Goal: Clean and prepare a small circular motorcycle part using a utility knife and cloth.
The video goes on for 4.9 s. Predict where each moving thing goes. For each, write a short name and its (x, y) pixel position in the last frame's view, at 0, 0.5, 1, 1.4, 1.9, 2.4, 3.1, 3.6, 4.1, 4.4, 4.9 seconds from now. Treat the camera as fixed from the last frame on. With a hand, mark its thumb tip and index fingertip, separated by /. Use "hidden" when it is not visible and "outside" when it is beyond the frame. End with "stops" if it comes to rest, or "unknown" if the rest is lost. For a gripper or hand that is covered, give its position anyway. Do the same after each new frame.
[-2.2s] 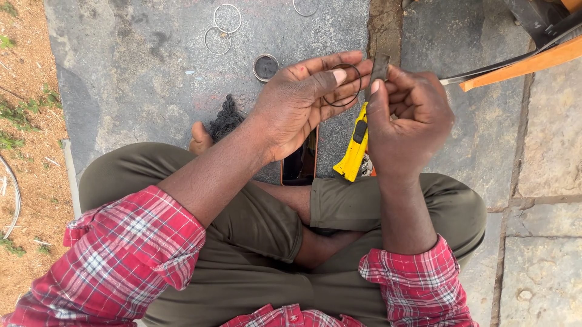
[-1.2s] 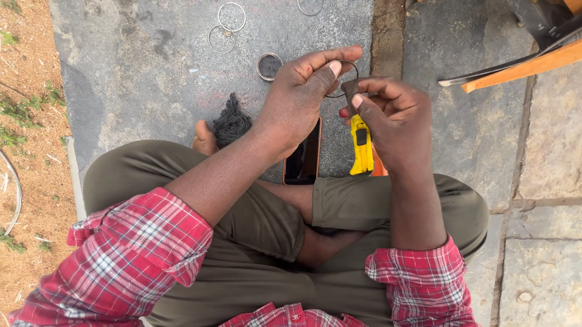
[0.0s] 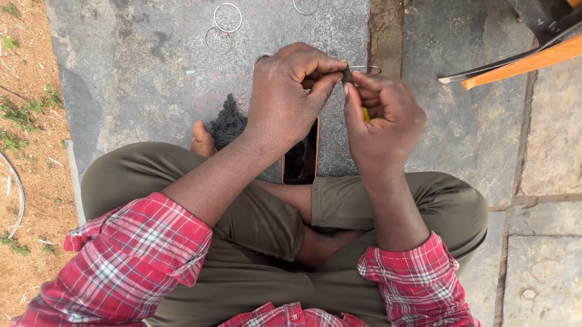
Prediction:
thin dark metal ring: (363, 71) (348, 69) (346, 69) (343, 82) (347, 60) (342, 57) (348, 70) (345, 52) (350, 70) (347, 75) (337, 62)
yellow utility knife: (365, 113) (387, 98) (354, 119) (347, 111) (355, 76) (354, 108) (349, 115) (360, 112) (362, 119) (358, 119) (387, 112)
left hand: (340, 74)/(339, 68) (331, 71)/(329, 69) (332, 73)/(330, 58) (339, 85)/(336, 82) (328, 69)/(317, 73) (330, 76)/(318, 79) (336, 75)/(331, 55) (331, 73)/(324, 77) (337, 82)/(322, 88) (334, 83)/(323, 89) (322, 74)/(308, 76)
right hand: (352, 85)/(362, 77) (372, 73)/(378, 70) (360, 79)/(361, 75) (375, 77)/(376, 69) (358, 83)/(368, 77) (347, 86)/(355, 83) (377, 75)/(374, 72) (398, 71)/(398, 68) (348, 91)/(359, 91) (346, 91)/(357, 94) (373, 84)/(381, 83)

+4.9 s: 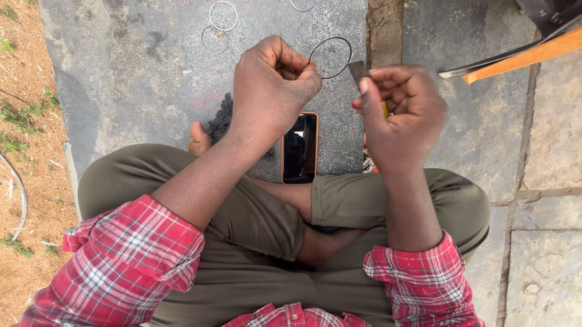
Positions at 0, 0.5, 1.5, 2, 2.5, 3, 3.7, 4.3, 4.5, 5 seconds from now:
thin dark metal ring: (330, 57) (324, 54) (335, 86) (330, 83) (328, 91) (323, 90) (333, 94) (344, 77) (348, 73) (353, 58)
yellow utility knife: (383, 107) (357, 108) (446, 129) (364, 106) (362, 109) (346, 147) (368, 143) (364, 132) (375, 120) (371, 107)
left hand: (316, 69)/(301, 72) (313, 69)/(299, 72) (323, 86)/(317, 86) (321, 90)/(315, 86) (319, 79)/(313, 78) (315, 77)/(308, 77) (326, 76)/(319, 75) (325, 69)/(325, 67) (333, 82)/(334, 75) (338, 84)/(320, 38)
right hand: (367, 79)/(376, 77) (336, 90)/(341, 91) (355, 84)/(357, 87) (344, 89)/(347, 86) (339, 92)/(344, 88) (321, 112)/(323, 104) (340, 119)/(341, 105) (378, 74)/(365, 81) (395, 70)/(379, 77) (382, 68)/(377, 67)

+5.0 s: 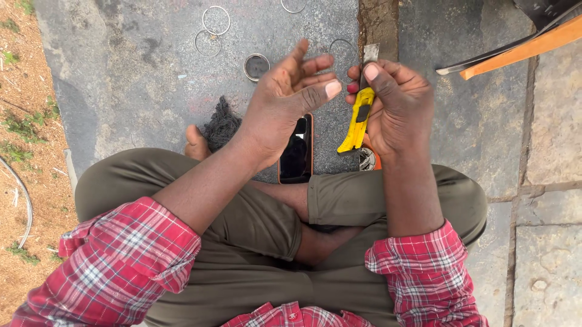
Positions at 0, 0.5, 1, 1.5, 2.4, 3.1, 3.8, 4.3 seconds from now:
thin dark metal ring: (343, 59) (312, 64) (316, 62) (319, 76) (316, 85) (332, 58) (339, 66) (341, 69)
yellow utility knife: (363, 106) (340, 113) (340, 110) (351, 106) (343, 124) (370, 113) (354, 107) (340, 128)
left hand: (329, 85)/(310, 40) (303, 57)/(319, 39) (317, 64)/(330, 35) (311, 79)/(331, 51) (302, 80)/(306, 60) (313, 72)/(308, 71) (320, 74)/(310, 78) (319, 73)/(317, 67)
right hand: (372, 68)/(367, 67) (319, 94)/(324, 86) (320, 92)/(326, 88) (327, 85)/(333, 82) (339, 81)/(337, 79) (374, 65)/(372, 66) (332, 82)/(340, 82) (331, 85)/(329, 78)

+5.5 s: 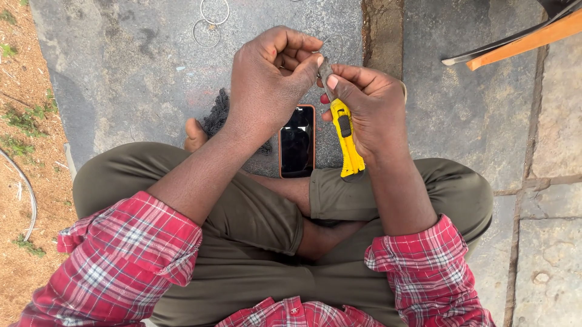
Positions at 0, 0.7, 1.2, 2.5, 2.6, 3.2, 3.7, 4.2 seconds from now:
thin dark metal ring: (323, 53) (331, 44) (344, 48) (340, 65) (344, 58) (346, 55) (338, 56) (336, 48)
yellow utility knife: (342, 122) (342, 114) (361, 100) (366, 114) (365, 114) (369, 94) (381, 89) (375, 96)
left hand: (318, 58)/(314, 49) (316, 63)/(312, 34) (321, 63)/(309, 59) (319, 64)/(312, 47) (319, 62)/(313, 37) (324, 70)/(319, 69) (317, 70)/(309, 75) (312, 68)/(307, 73)
right hand: (330, 79)/(324, 72) (335, 73)/(335, 64) (340, 74)/(344, 64) (358, 71)/(353, 65) (360, 69)/(355, 66) (348, 70)/(371, 50) (364, 63)/(372, 66) (356, 72)/(365, 71)

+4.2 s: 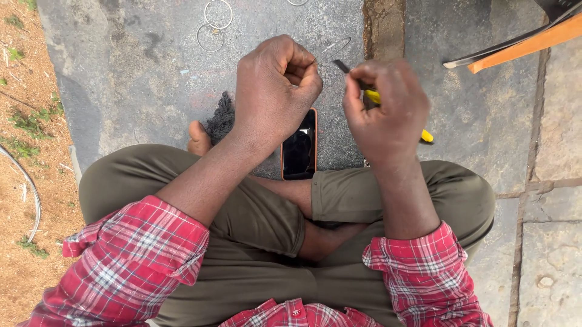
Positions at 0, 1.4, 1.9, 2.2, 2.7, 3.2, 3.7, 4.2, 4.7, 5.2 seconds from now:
thin dark metal ring: (335, 49) (336, 59) (314, 51) (314, 66) (310, 81) (313, 72) (319, 61) (307, 83) (325, 68) (319, 68)
yellow utility knife: (374, 96) (367, 90) (345, 104) (392, 132) (396, 95) (344, 106) (342, 105) (404, 124) (360, 112) (355, 113)
left hand: (311, 70)/(306, 74) (317, 73)/(310, 79) (308, 58)/(300, 64) (304, 64)/(298, 65) (299, 81)/(295, 81) (300, 63)/(294, 62) (308, 62)/(301, 60) (294, 76)/(291, 77) (305, 64)/(300, 63) (311, 73)/(303, 69)
right hand: (354, 73)/(363, 71) (343, 67)/(351, 61) (318, 87)/(324, 82) (310, 97)/(315, 93) (313, 96)/(317, 91) (317, 90)/(320, 82) (318, 91)/(319, 85) (321, 92)/(316, 81) (373, 61)/(366, 50) (367, 66)/(357, 61)

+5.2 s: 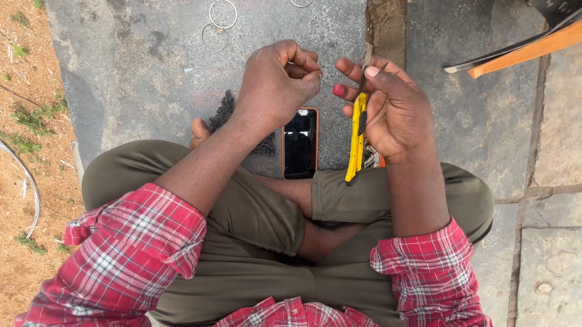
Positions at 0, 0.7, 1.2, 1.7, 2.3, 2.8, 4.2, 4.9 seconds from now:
thin dark metal ring: (326, 71) (343, 68) (332, 54) (326, 45) (326, 50) (328, 53) (326, 47) (327, 45)
yellow utility knife: (360, 116) (361, 121) (362, 95) (349, 105) (353, 101) (357, 101) (352, 120) (343, 69)
left hand: (317, 76)/(310, 71) (326, 62)/(337, 63) (310, 52)/(325, 53) (307, 61)/(324, 54) (323, 77)/(327, 47) (323, 79)/(333, 51) (325, 73)/(335, 47) (327, 67)/(337, 47)
right hand: (373, 70)/(364, 65) (383, 66)/(370, 69) (349, 72)/(354, 69) (336, 80)/(345, 83) (340, 71)/(350, 79) (344, 71)/(353, 75) (351, 77)/(358, 48) (344, 74)/(352, 62)

